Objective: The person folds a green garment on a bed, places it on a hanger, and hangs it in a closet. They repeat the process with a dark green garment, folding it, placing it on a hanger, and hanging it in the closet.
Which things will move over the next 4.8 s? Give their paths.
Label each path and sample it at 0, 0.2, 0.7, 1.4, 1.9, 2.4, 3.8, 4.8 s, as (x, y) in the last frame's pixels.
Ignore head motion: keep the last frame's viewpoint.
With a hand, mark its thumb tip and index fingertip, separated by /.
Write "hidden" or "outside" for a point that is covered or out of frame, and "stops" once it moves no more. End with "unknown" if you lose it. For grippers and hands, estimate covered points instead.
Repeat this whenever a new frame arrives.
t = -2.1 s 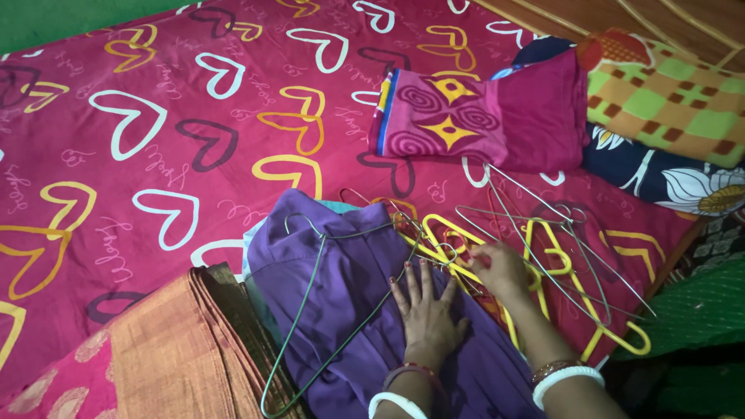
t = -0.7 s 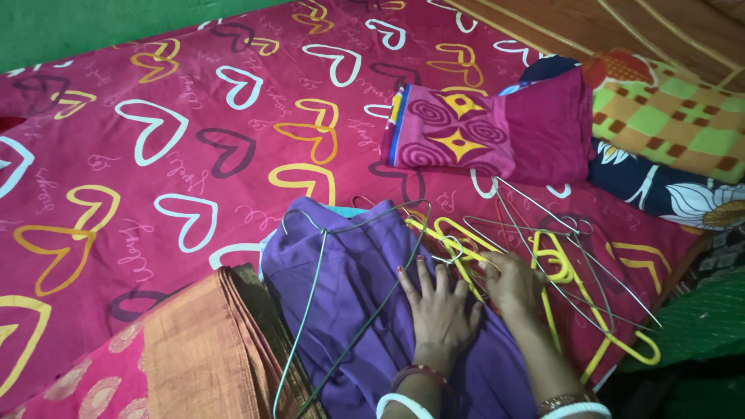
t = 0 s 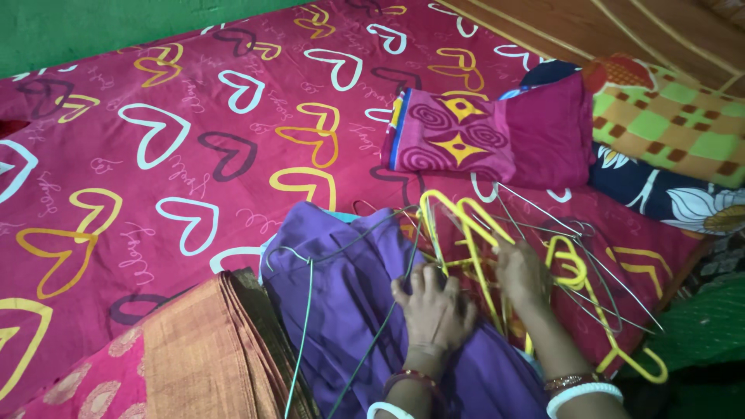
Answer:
yellow plastic hanger: (487, 242) (501, 216) (558, 133) (524, 125) (475, 157) (408, 153) outside outside
left hand: (471, 302)/(452, 283) (467, 301)/(446, 279) (446, 267)/(403, 247) (471, 211)/(454, 170) (465, 178)/(453, 151) (395, 201)/(387, 190) outside outside
right hand: (501, 259)/(497, 236) (516, 228)/(516, 208) (572, 141)/(579, 116) (544, 131)/(530, 100) (496, 152)/(476, 135) (415, 134)/(452, 66) outside outside

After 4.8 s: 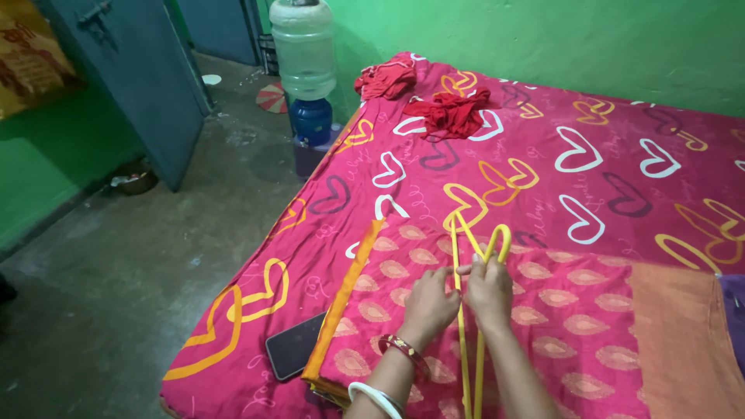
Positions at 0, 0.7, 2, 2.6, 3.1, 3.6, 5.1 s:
yellow plastic hanger: (477, 291) (449, 273) (463, 294) (441, 294) (415, 286) (430, 287) (403, 279)
pink leaf-patterned saree with peach border: (536, 338) (536, 338) (574, 362) (556, 354) (548, 346) (576, 362) (556, 342)
left hand: (456, 292)/(450, 268) (419, 298)/(401, 264) (486, 330)/(492, 326) (472, 308)/(466, 278) (438, 310)/(423, 292) (445, 311)/(443, 314) (436, 299)/(424, 282)
right hand: (479, 254)/(482, 246) (472, 254)/(458, 275) (494, 318)/(495, 313) (476, 323)/(494, 303) (525, 298)/(546, 267) (511, 324)/(546, 301) (514, 275)/(502, 274)

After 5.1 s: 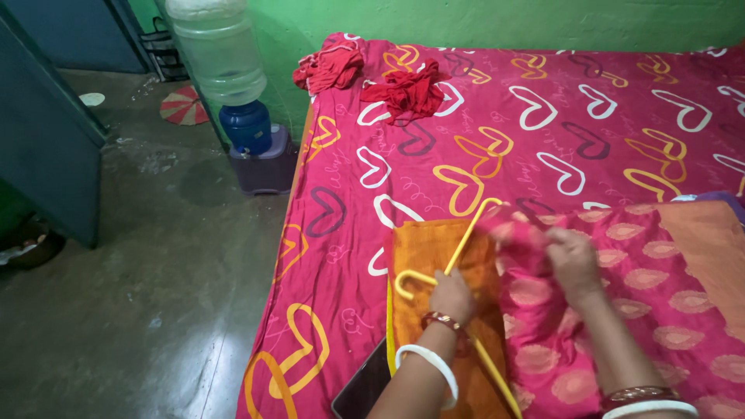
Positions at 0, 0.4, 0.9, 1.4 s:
pink leaf-patterned saree with peach border: (629, 305) (628, 306) (635, 310) (643, 311)
left hand: (476, 291)/(455, 276) (494, 281)/(482, 282) (590, 294)/(557, 272) (556, 253)/(501, 219)
right hand: (553, 246)/(539, 248) (578, 257)/(586, 243) (571, 304)/(568, 292) (556, 312)/(561, 262)

